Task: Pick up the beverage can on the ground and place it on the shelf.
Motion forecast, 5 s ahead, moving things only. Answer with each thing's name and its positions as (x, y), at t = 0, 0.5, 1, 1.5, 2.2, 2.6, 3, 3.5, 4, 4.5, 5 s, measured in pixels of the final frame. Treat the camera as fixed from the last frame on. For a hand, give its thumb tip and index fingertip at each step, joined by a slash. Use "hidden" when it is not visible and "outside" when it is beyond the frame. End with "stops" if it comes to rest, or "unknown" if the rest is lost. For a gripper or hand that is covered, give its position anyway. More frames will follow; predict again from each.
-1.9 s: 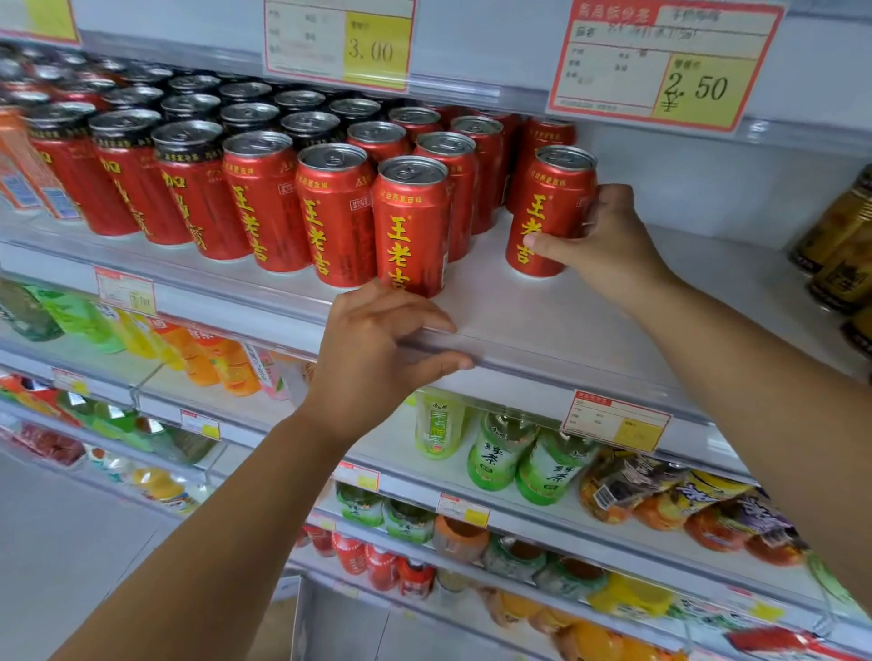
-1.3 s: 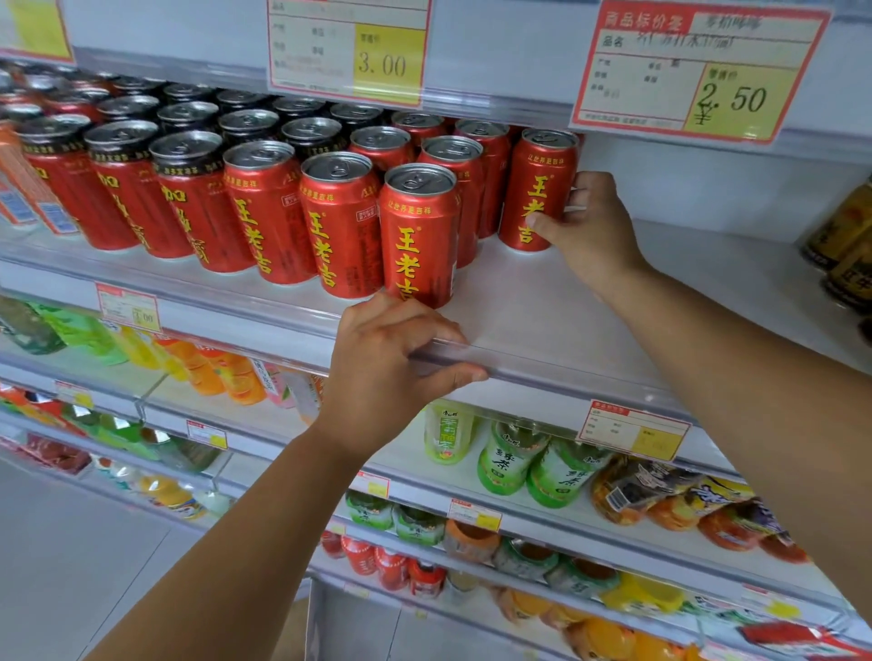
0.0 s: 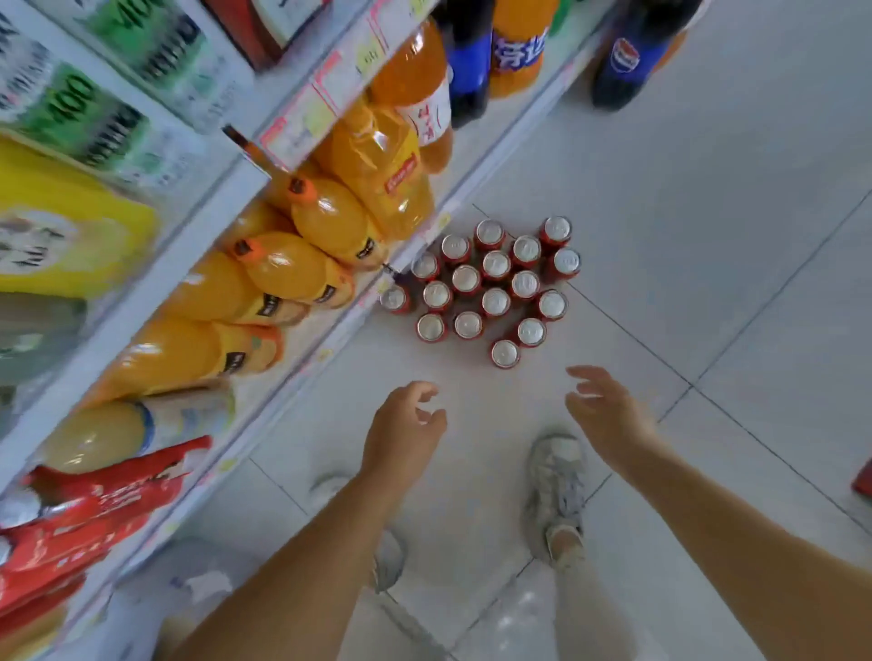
red herbal tea can: (505, 354) (505, 354) (488, 363) hidden hidden hidden hidden hidden hidden hidden hidden
red herbal tea can: (431, 327) (431, 327) (399, 356) hidden hidden hidden hidden hidden hidden hidden hidden
left hand: (441, 411)/(439, 390) (447, 350)/(421, 314) (421, 369)/(394, 343) unknown
right hand: (570, 395)/(565, 372) (482, 368)/(507, 331) (472, 365)/(501, 347) unknown

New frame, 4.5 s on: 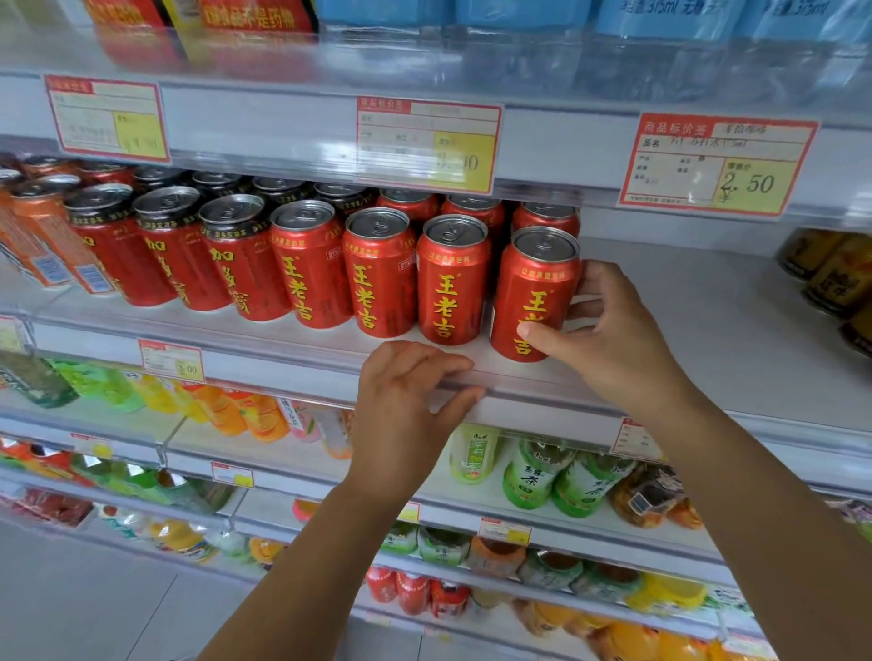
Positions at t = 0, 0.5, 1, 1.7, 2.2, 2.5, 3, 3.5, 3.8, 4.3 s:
red herbal tea can: (534, 293) (543, 272) stops
red herbal tea can: outside outside outside outside outside outside outside outside outside (681, 289)
red herbal tea can: outside outside outside outside outside outside outside outside (679, 415) (567, 337)
left hand: (480, 382)/(464, 363) (477, 381)/(465, 353) outside outside outside outside outside outside (730, 492)/(681, 342) (614, 365)/(562, 275)
right hand: (517, 324)/(558, 267) (578, 320)/(621, 279) outside outside outside outside outside outside (826, 442)/outside (658, 282)/(690, 233)

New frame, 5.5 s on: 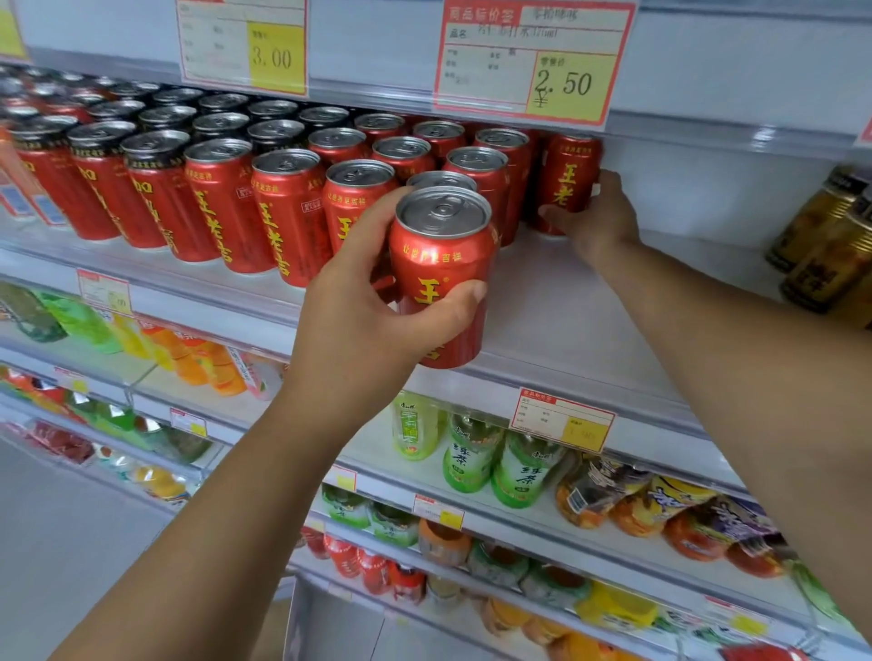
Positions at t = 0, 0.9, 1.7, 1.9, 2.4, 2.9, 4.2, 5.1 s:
red herbal tea can: (567, 184) (575, 151) stops
red herbal tea can: (441, 277) (560, 259) (565, 203) (563, 201) (562, 188) stops
left hand: (477, 287)/(433, 191) (593, 281)/(527, 186) (495, 358)/(483, 346) (495, 357)/(484, 346) (488, 357)/(487, 331) outside outside outside
right hand: (538, 205)/(587, 175) (524, 306)/(557, 224) (530, 228)/(585, 192) (528, 222)/(582, 189) (590, 229)/(637, 207) outside outside outside

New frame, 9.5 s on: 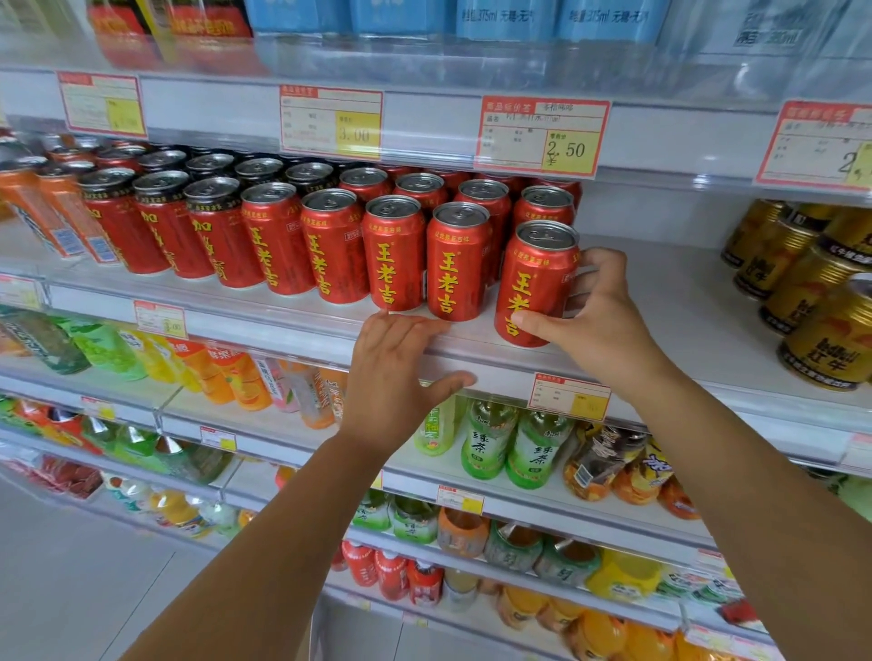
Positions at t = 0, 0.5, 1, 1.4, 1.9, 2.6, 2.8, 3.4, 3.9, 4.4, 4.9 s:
red herbal tea can: (535, 284) (521, 272) (537, 263) stops
red herbal tea can: outside outside outside outside outside outside outside outside outside (671, 302) (637, 283)
red herbal tea can: outside outside outside outside outside outside outside outside (768, 643) (469, 365) (511, 320)
left hand: (472, 371)/(437, 329) (471, 372)/(438, 331) (544, 448)/(545, 401) outside outside outside outside outside outside/(805, 578) (511, 369)/(483, 293) (540, 315)/(514, 255)
right hand: (513, 318)/(568, 260) (508, 305)/(552, 262) (737, 477)/(751, 450) outside outside outside outside outside outside (634, 302)/(684, 267) (608, 311)/(650, 249)

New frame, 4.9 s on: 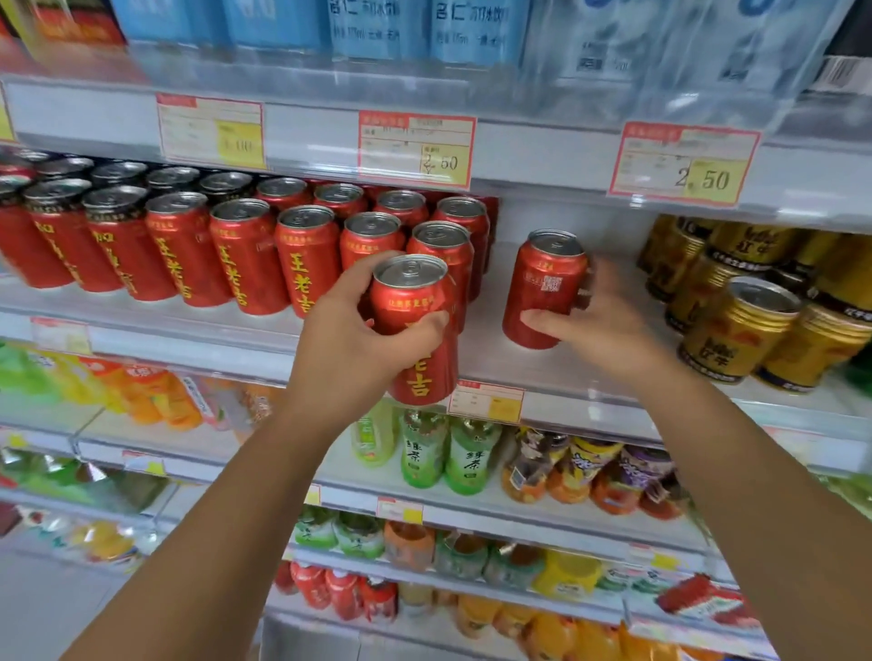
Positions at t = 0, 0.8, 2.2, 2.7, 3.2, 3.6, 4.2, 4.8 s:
red herbal tea can: (545, 289) (540, 281) (530, 205) (530, 205) (530, 205) (530, 205) hidden hidden
red herbal tea can: (414, 327) (409, 337) (442, 343) (519, 295) (527, 263) (525, 252) (522, 233) (520, 232)
left hand: (440, 321)/(415, 263) (439, 328)/(413, 270) (471, 331)/(449, 272) (532, 298)/(495, 233) (444, 380)/(427, 347) (447, 378)/(429, 349) (446, 379)/(428, 350) (440, 374)/(427, 349)
right hand: (520, 316)/(560, 257) (523, 316)/(558, 259) (516, 256)/(553, 222) (493, 337)/(521, 264) (499, 284)/(536, 238) (510, 282)/(538, 245) (508, 257)/(539, 232) (534, 265)/(572, 237)

